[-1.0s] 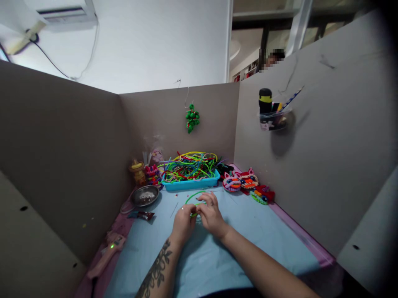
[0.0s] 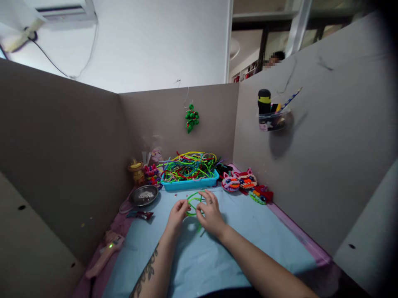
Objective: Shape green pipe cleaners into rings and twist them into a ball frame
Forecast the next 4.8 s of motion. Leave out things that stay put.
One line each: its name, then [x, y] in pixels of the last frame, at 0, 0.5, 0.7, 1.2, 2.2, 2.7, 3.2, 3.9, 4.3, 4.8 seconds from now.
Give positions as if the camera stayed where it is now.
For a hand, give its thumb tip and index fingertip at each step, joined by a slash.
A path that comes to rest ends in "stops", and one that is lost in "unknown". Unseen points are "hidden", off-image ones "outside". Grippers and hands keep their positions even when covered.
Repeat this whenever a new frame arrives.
green pipe cleaner ball frame: [194, 210] [194, 209] [194, 210] [192, 204] [192, 213] [188, 216] [194, 204] [192, 203] [193, 204] [189, 202]
right hand: [199, 209]/[197, 211] [199, 210]/[198, 211] [200, 210]/[197, 211] [205, 200]/[204, 199] [197, 208]/[197, 211] [196, 227]/[195, 224] [200, 204]/[200, 206] [199, 207]/[198, 208] [198, 207]/[198, 208] [198, 205]/[197, 200]

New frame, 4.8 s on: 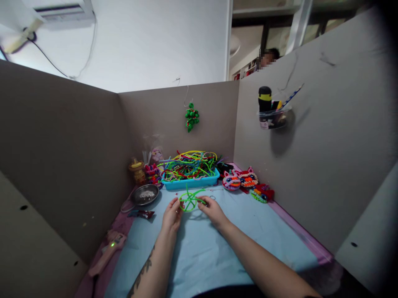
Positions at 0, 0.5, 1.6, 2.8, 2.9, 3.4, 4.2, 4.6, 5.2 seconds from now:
green pipe cleaner ball frame: [190, 201] [195, 202] [193, 201] [193, 205] [193, 206] [195, 209] [193, 211] [195, 216] [196, 215]
left hand: [181, 200]/[177, 199] [186, 201]/[183, 200] [183, 201]/[179, 199] [189, 201]/[185, 200] [191, 203]/[188, 201] [195, 206]/[193, 202] [193, 205]/[188, 204] [194, 208]/[187, 205] [195, 211]/[192, 211]
right hand: [199, 204]/[198, 199] [199, 203]/[200, 200] [205, 200]/[205, 189] [199, 207]/[197, 204] [197, 209]/[195, 207] [200, 209]/[199, 212] [199, 209]/[196, 207] [200, 212]/[190, 209] [200, 210]/[196, 211]

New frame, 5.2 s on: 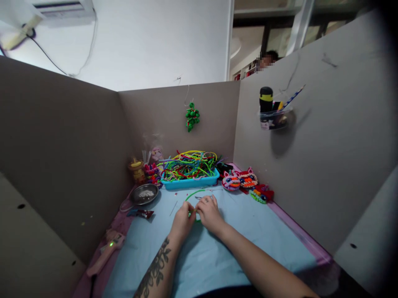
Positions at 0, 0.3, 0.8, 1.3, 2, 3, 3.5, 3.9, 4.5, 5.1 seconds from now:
green pipe cleaner ball frame: [195, 214] [195, 215] [197, 216] [195, 214] [196, 218] [199, 212] [190, 199] [196, 204] [199, 216] [203, 219]
left hand: [194, 211]/[192, 211] [194, 211]/[192, 210] [196, 212]/[195, 212] [196, 213]/[192, 210] [198, 217]/[191, 210] [195, 210]/[195, 207] [183, 201]/[182, 197] [185, 203]/[186, 200] [191, 208]/[191, 207] [197, 213]/[198, 210]
right hand: [200, 209]/[196, 211] [198, 208]/[196, 210] [199, 208]/[197, 211] [199, 210]/[195, 209] [197, 214]/[189, 214] [199, 204]/[198, 206] [199, 203]/[199, 200] [200, 205]/[201, 205] [200, 207]/[201, 208] [198, 208]/[201, 211]

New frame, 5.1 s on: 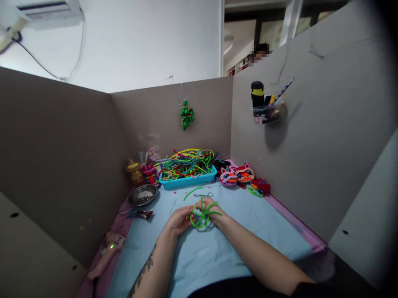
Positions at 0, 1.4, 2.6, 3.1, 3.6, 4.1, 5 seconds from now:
green pipe cleaner ball frame: [201, 216] [199, 216] [182, 197] [192, 202] [192, 203] [192, 210] [194, 212]
left hand: [195, 211]/[196, 208] [194, 209]/[191, 211] [177, 197]/[174, 197] [191, 205]/[190, 203] [191, 206]/[190, 206] [190, 207]/[187, 205] [190, 208]/[190, 209]
right hand: [197, 206]/[200, 208] [197, 205]/[198, 205] [200, 200]/[199, 200] [196, 206]/[193, 206] [196, 205]/[195, 205] [194, 209]/[190, 206] [195, 208]/[194, 209]

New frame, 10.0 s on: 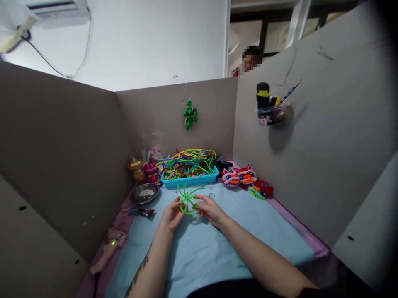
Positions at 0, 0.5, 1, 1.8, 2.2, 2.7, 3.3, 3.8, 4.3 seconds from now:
green pipe cleaner ball frame: [188, 201] [191, 206] [193, 206] [191, 206] [189, 205] [190, 206] [188, 209] [188, 211] [194, 202]
left hand: [182, 203]/[180, 198] [185, 203]/[184, 201] [191, 205]/[190, 201] [186, 201]/[187, 203] [183, 202]/[183, 201] [184, 201]/[185, 202] [184, 201]/[184, 204] [185, 201]/[184, 205] [194, 207]/[195, 209]
right hand: [197, 203]/[196, 198] [200, 204]/[198, 199] [194, 210]/[195, 209] [198, 202]/[196, 197] [196, 204]/[196, 199] [197, 206]/[197, 200] [196, 209]/[193, 203] [195, 212]/[194, 212] [196, 205]/[196, 205]

